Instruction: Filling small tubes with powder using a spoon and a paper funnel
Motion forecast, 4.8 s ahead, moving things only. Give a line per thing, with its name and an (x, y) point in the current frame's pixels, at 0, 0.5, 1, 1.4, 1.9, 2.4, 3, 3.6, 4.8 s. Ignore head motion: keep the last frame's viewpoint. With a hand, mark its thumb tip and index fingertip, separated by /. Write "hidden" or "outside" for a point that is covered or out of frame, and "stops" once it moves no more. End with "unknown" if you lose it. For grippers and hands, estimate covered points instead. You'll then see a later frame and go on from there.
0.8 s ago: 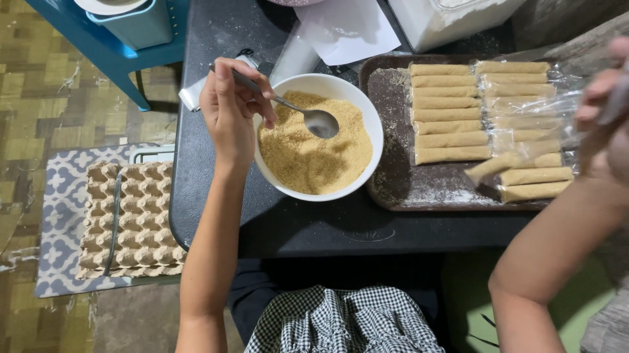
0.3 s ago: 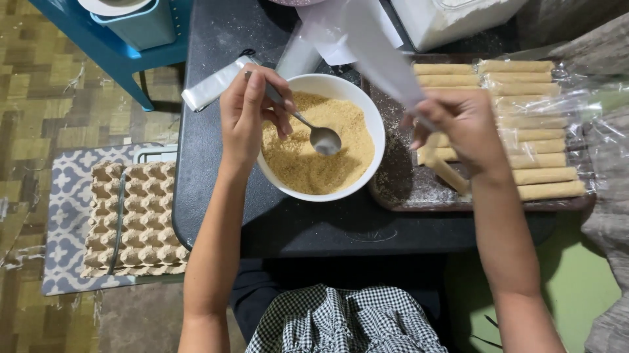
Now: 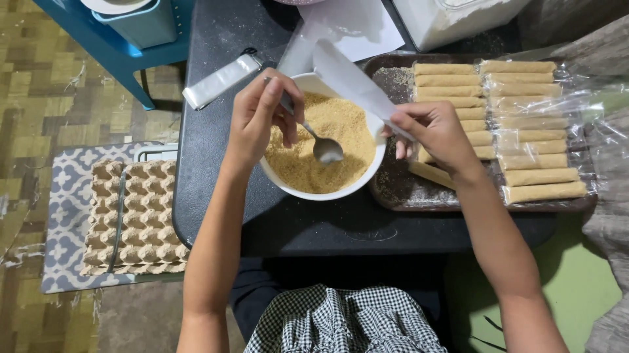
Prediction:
metal spoon: (308, 128) (299, 135) (288, 114) (291, 101) (286, 96) (260, 87) (234, 74) (238, 75) (260, 83)
white paper funnel: (357, 86) (337, 107) (336, 116) (338, 121) (337, 119) (337, 117) (353, 88) (366, 79) (622, 55)
clear plastic tube of powder: (431, 175) (424, 171) (424, 173) (424, 174) (423, 175) (422, 175) (422, 170) (423, 168) (437, 158)
left hand: (273, 80)/(302, 94) (276, 75)/(292, 96) (211, 59)/(238, 75) (209, 76)/(238, 82) (196, 81)/(229, 86) (147, 89)/(188, 81) (129, 78)/(157, 68) (136, 73)/(164, 68) (155, 68)/(187, 66)
right hand: (391, 118)/(381, 111) (377, 131)/(366, 130) (376, 141)/(367, 138) (375, 146)/(365, 149) (375, 144)/(369, 150) (378, 141)/(371, 150) (392, 128)/(380, 132) (399, 128)/(386, 129) (570, 95)/(552, 62)

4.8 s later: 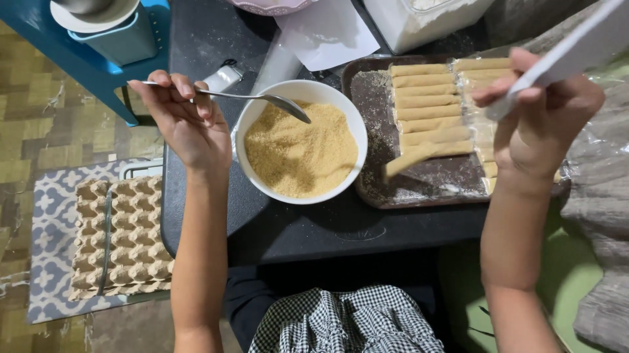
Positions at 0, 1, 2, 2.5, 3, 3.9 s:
white paper funnel: (570, 54) (589, 90) (599, 107) (412, 156) (399, 160) (405, 122)
clear plastic tube of powder: (415, 158) (439, 164) (444, 164) (429, 170) (427, 170) (431, 165)
left hand: (136, 88)/(168, 84) (144, 87)/(176, 83) (143, 86)/(173, 82) (144, 84)/(175, 83) (147, 84)/(178, 84) (151, 81)/(190, 82)
right hand: (528, 92)/(511, 62) (533, 118)/(532, 124) (576, 110)/(573, 99) (429, 184)/(425, 157) (407, 181)/(405, 149) (417, 143)/(411, 134)

